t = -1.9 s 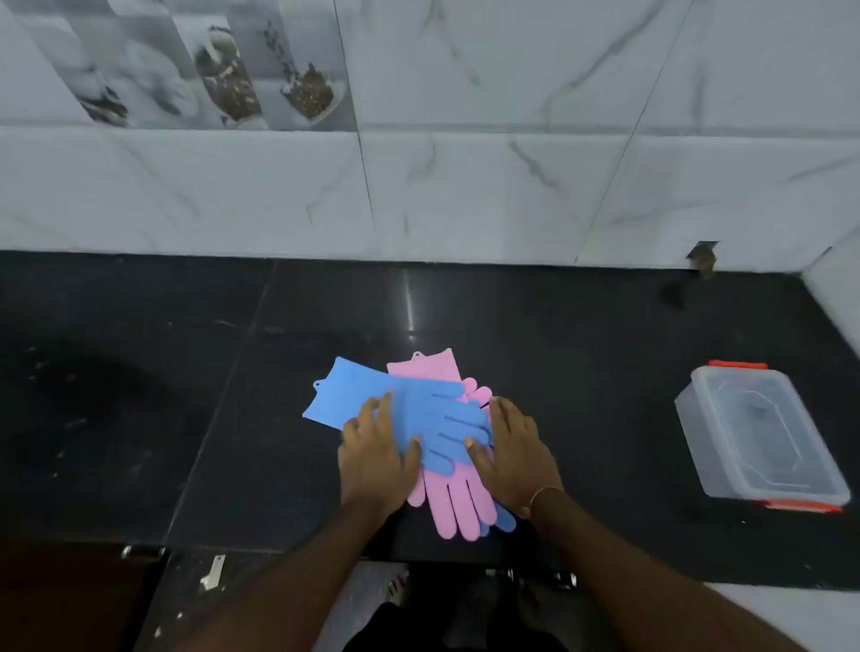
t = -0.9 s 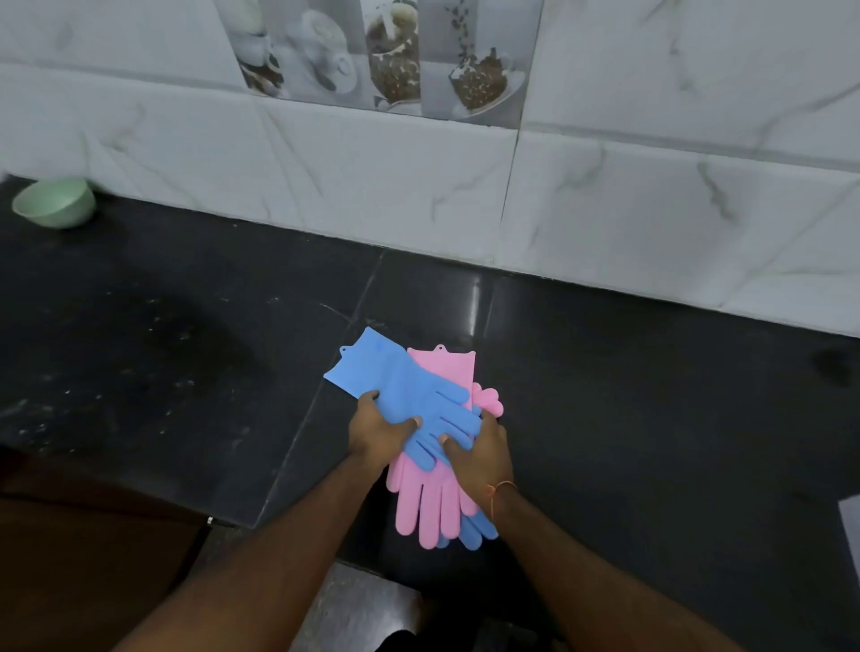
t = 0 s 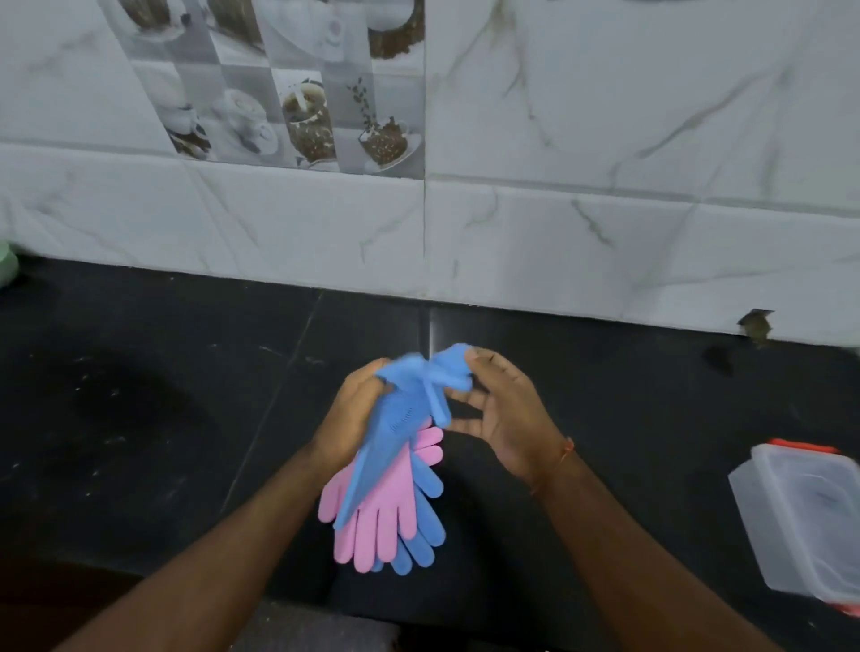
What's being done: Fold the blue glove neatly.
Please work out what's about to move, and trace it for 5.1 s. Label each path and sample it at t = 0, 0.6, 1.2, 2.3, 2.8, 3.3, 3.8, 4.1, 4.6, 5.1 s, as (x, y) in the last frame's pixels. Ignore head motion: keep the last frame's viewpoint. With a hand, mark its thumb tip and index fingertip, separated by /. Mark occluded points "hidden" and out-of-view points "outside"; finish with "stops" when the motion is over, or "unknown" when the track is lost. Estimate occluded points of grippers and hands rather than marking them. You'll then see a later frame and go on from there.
blue rubber glove: (400, 410) (601, 469) (573, 516) (566, 526) stops
blue rubber glove: (422, 518) (422, 518) (422, 518) (422, 518) (412, 482) (432, 387) (541, 396) (649, 472) (677, 537) (679, 528)
left hand: (400, 380)/(414, 392) (585, 408)/(588, 401) (565, 459)/(530, 405) (414, 472)/(438, 465) (385, 470)/(403, 453) (442, 358)/(430, 371) (520, 340)/(522, 327) (611, 415)/(613, 384) (588, 489)/(584, 445) (590, 492)/(580, 448)
right hand: (465, 356)/(452, 361) (614, 511)/(606, 498) (585, 568)/(585, 582) (437, 520)/(448, 524) (414, 457)/(417, 464) (478, 337)/(497, 306) (528, 417)/(535, 386) (639, 479)/(643, 453) (680, 543)/(700, 504) (631, 515)/(640, 471)

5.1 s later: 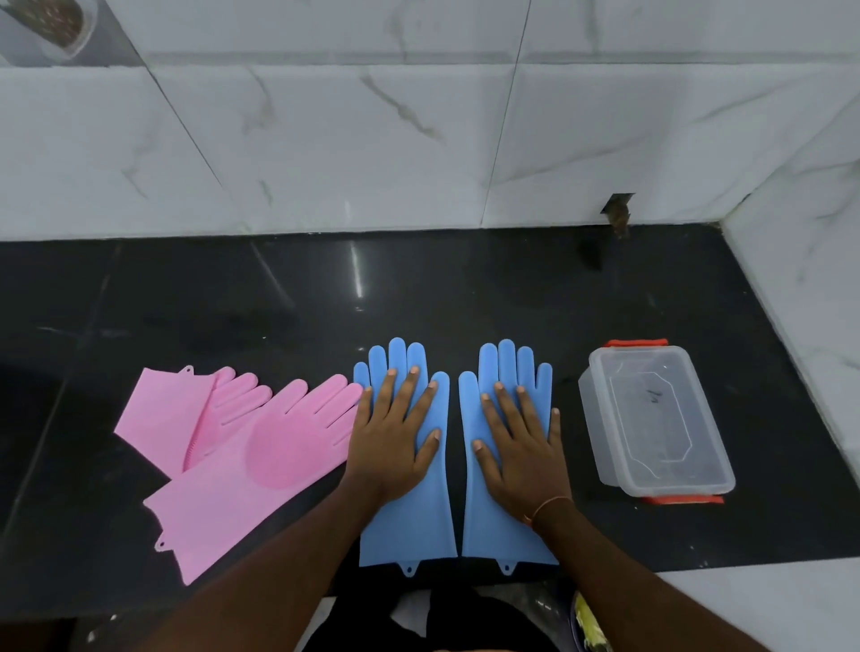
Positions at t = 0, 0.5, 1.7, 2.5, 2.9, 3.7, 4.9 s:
blue rubber glove: (503, 460) (503, 460) (503, 460) (508, 461) (443, 441) (394, 451) (401, 461)
left hand: (435, 427)/(428, 380) (394, 418)/(392, 374) (438, 376)/(438, 351) (541, 385)/(526, 390) (430, 353)/(417, 366) (356, 396)/(351, 409) (355, 399)/(350, 399)
right hand: (479, 441)/(491, 394) (478, 437)/(490, 391) (525, 484)/(545, 456) (527, 534)/(541, 538) (444, 535)/(439, 530) (384, 567)/(368, 548) (445, 494)/(453, 507)

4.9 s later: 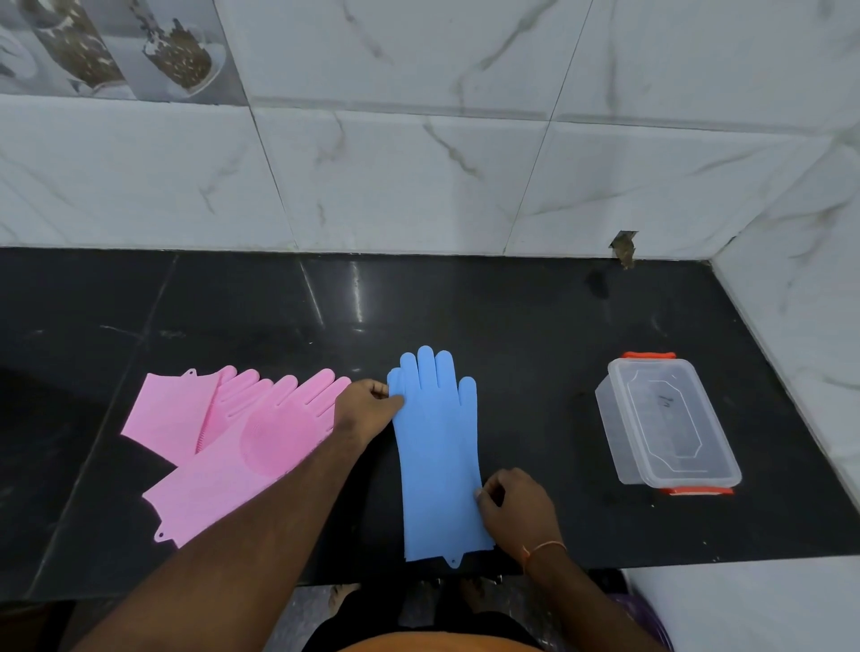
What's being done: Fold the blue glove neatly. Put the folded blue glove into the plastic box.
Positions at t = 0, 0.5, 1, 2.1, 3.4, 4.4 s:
blue rubber glove: (439, 457) (440, 454) (439, 457) (437, 446) (440, 436) (440, 436)
clear plastic box with red clips: (665, 426) (665, 426) (665, 426) (665, 426) (669, 429) (566, 429)
clear plastic lid: (673, 421) (673, 421) (673, 421) (673, 421) (680, 425) (570, 424)
left hand: (396, 400)/(393, 400) (388, 428)/(393, 415) (405, 495)/(415, 483) (401, 458)/(394, 474) (644, 359)/(630, 332) (486, 494)/(470, 455)
right hand: (481, 488)/(489, 500) (493, 483)/(491, 484) (485, 489)/(475, 480) (471, 452)/(484, 468) (715, 484)/(731, 496) (641, 414)/(627, 408)

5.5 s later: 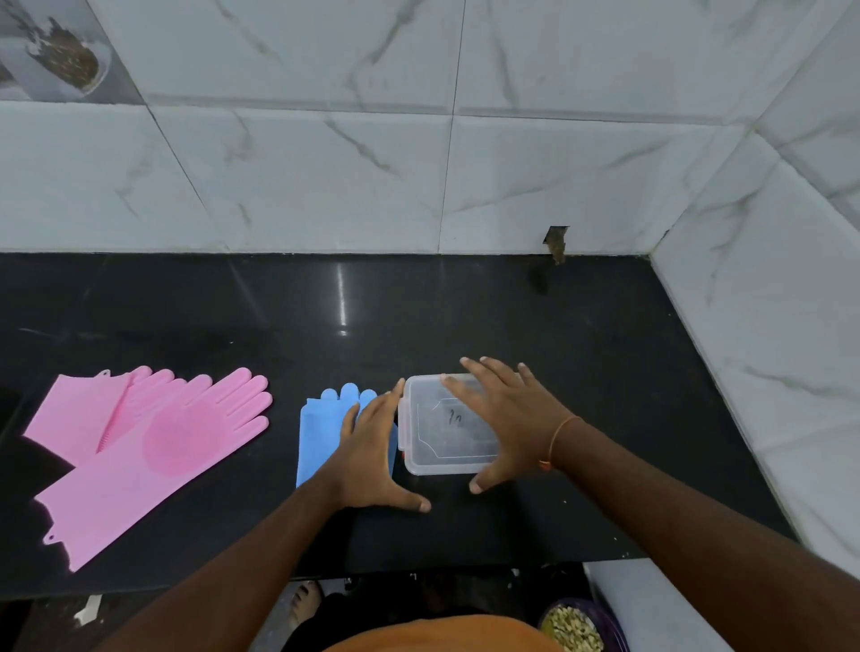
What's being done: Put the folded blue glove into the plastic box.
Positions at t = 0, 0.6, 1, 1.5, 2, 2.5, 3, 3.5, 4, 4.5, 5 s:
blue rubber glove: (322, 437) (322, 437) (322, 437) (322, 437) (322, 437) (322, 437) (333, 437) (315, 453) (325, 392) (441, 379) (474, 418)
blue rubber glove: (325, 433) (325, 433) (325, 433) (325, 433) (325, 433) (325, 433) (334, 433) (318, 447) (328, 389) (443, 376) (474, 414)
clear plastic lid: (464, 423) (466, 424) (468, 357) (483, 328) (465, 321) stops
left hand: (431, 501)/(405, 384) (438, 462)/(425, 408) (439, 460)/(421, 407) (426, 448)/(415, 400) (424, 468)/(395, 408) (387, 491)/(356, 379) (328, 452)/(300, 420) (322, 447)/(325, 424) (318, 387)/(320, 361) (410, 377)/(395, 347) (450, 432)/(421, 377)
right hand: (470, 483)/(448, 372) (471, 473)/(438, 389) (483, 349)/(471, 348) (494, 304)/(480, 304) (471, 288)/(461, 293) (396, 331)/(384, 313) (340, 462)/(353, 409) (342, 443)/(353, 401) (353, 388)/(419, 360) (465, 404)/(475, 383) (503, 421)/(523, 394)

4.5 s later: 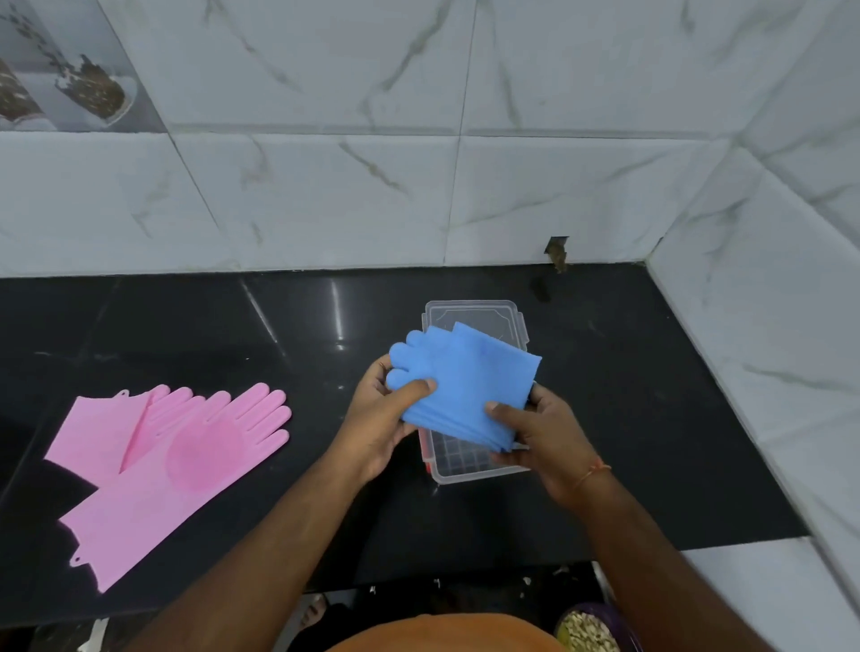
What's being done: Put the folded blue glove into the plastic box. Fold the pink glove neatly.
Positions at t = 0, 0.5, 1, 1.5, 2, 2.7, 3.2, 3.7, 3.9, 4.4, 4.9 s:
blue rubber glove: (464, 384) (494, 422) (495, 426) (484, 441) (483, 434) (558, 429) (567, 436) stops
blue rubber glove: (465, 382) (493, 418) (495, 423) (484, 440) (483, 433) (558, 428) (567, 435) stops
pink rubber glove: (179, 479) (179, 479) (179, 479) (179, 479) (179, 479) (179, 479) (179, 479) (179, 479) (191, 468) (206, 476) (287, 448)
clear plastic box with red clips: (473, 454) (473, 454) (473, 454) (473, 454) (473, 454) (551, 425) (579, 423) (589, 433) stops
left hand: (435, 384)/(416, 356) (472, 436)/(439, 385) (483, 436)/(480, 395) (462, 455)/(461, 428) (503, 479)/(499, 507) (528, 412)/(528, 404) (503, 423)/(490, 374) (254, 456)/(248, 402) (183, 477)/(163, 432) (198, 444)/(189, 453) (271, 397)/(284, 381)
right hand: (488, 407)/(494, 388) (522, 424)/(537, 397) (507, 431)/(482, 391) (495, 449)/(477, 423) (491, 391)/(481, 363) (589, 437)/(608, 399) (531, 426)/(559, 379) (251, 469)/(268, 418) (220, 476)/(245, 428) (244, 467)/(277, 414) (288, 431)/(294, 431)

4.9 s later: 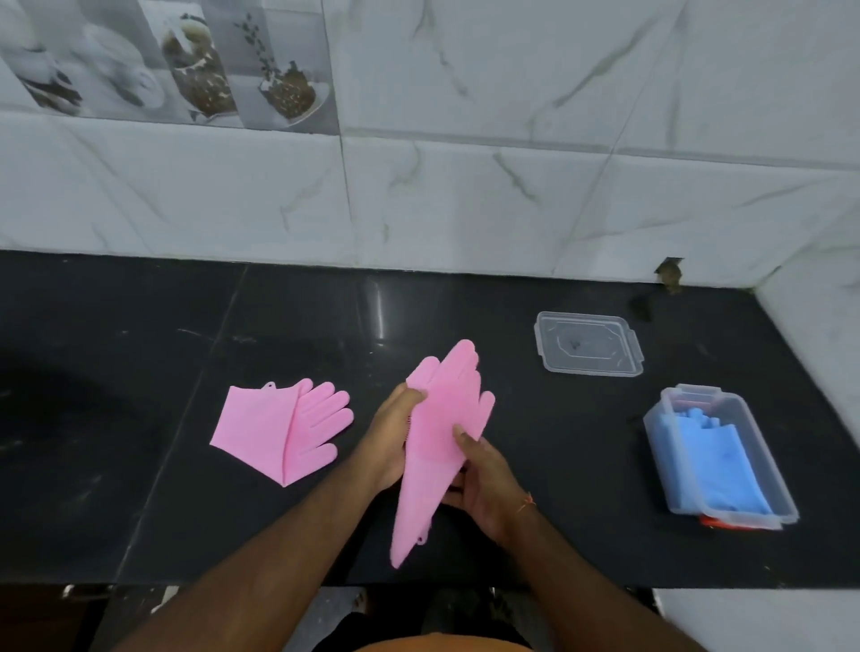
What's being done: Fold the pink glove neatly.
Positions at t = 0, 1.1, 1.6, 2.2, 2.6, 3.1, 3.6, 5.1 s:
pink rubber glove: (437, 444) (567, 460) (575, 473) (570, 467) stops
pink rubber glove: (284, 429) (284, 429) (284, 429) (284, 429) (284, 429) (279, 426) (294, 440) (406, 346)
left hand: (426, 394)/(433, 379) (544, 477)/(522, 424) (547, 473)/(520, 418) (562, 475)/(554, 427) (523, 449)/(518, 403) (332, 411)/(326, 372) (302, 415)/(296, 396) (393, 264)/(389, 265)
right hand: (448, 428)/(437, 428) (578, 453)/(583, 410) (587, 489)/(608, 447) (565, 471)/(571, 431) (529, 452)/(534, 415) (362, 440)/(366, 411) (332, 432)/(338, 421) (415, 367)/(412, 356)

